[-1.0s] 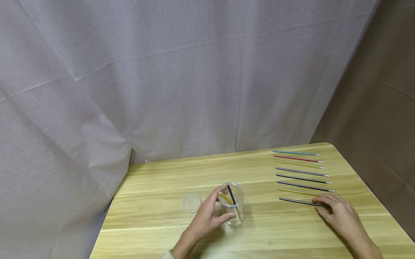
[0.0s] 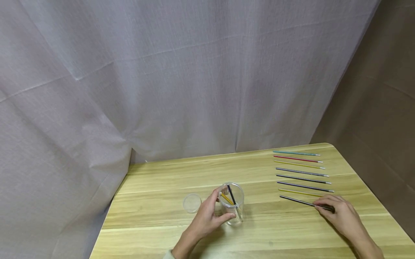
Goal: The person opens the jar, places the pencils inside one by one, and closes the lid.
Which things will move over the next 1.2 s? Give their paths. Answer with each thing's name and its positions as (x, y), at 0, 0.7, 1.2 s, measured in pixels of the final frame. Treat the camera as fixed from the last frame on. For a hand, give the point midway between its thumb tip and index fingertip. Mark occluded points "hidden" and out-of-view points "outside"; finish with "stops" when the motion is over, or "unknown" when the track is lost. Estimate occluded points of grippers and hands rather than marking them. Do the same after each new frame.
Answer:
black striped pencil: (306, 203) (302, 193) (287, 186)
right hand: (320, 205) (315, 197) (297, 189)

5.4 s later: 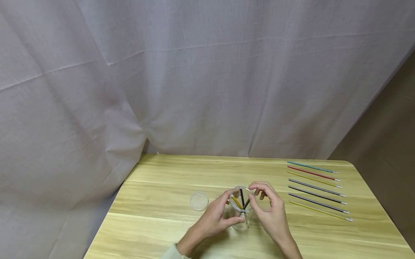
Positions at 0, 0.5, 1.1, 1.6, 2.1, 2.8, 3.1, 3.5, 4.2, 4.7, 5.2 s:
yellow pencil: (320, 211) (320, 211) (320, 211) (320, 211) (320, 211) (320, 211) (315, 211) (314, 210) (313, 211) (311, 209) (309, 202)
right hand: (256, 191) (276, 188) (299, 192) (315, 200) (320, 207) (320, 209) (319, 209) (317, 208) (319, 207) (318, 205) (316, 199)

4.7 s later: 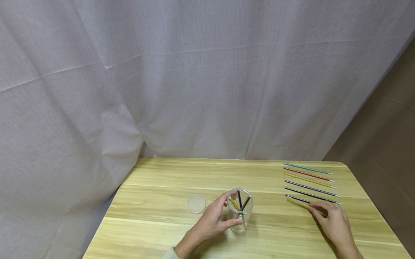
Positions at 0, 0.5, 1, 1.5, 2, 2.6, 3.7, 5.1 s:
yellow pencil: (310, 208) (307, 201) (300, 190) (294, 189) (287, 186) (282, 182) (252, 189) (243, 203)
right hand: (314, 206) (312, 199) (307, 191) (300, 189) (295, 185) (288, 182) (258, 190) (252, 192)

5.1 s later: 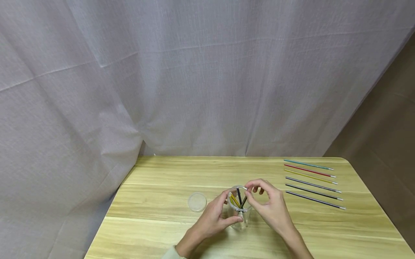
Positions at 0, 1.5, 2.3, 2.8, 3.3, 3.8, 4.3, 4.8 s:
right hand: (252, 190) (300, 186) (314, 192) (315, 193) (315, 194) stops

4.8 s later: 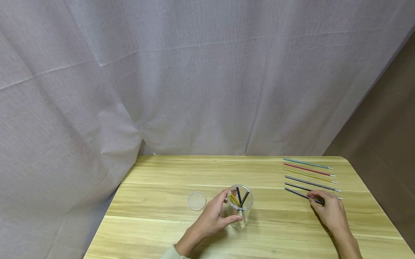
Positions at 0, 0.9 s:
dark blue striped pencil: (313, 199) (304, 191)

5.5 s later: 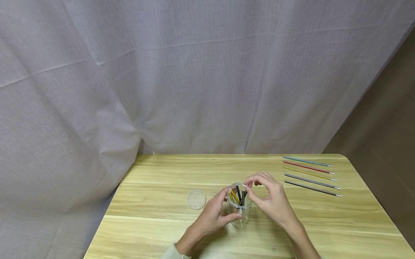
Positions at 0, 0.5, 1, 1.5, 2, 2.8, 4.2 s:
right hand: (252, 186) (251, 189) (269, 179) (295, 174) (309, 178) (311, 183) (310, 186)

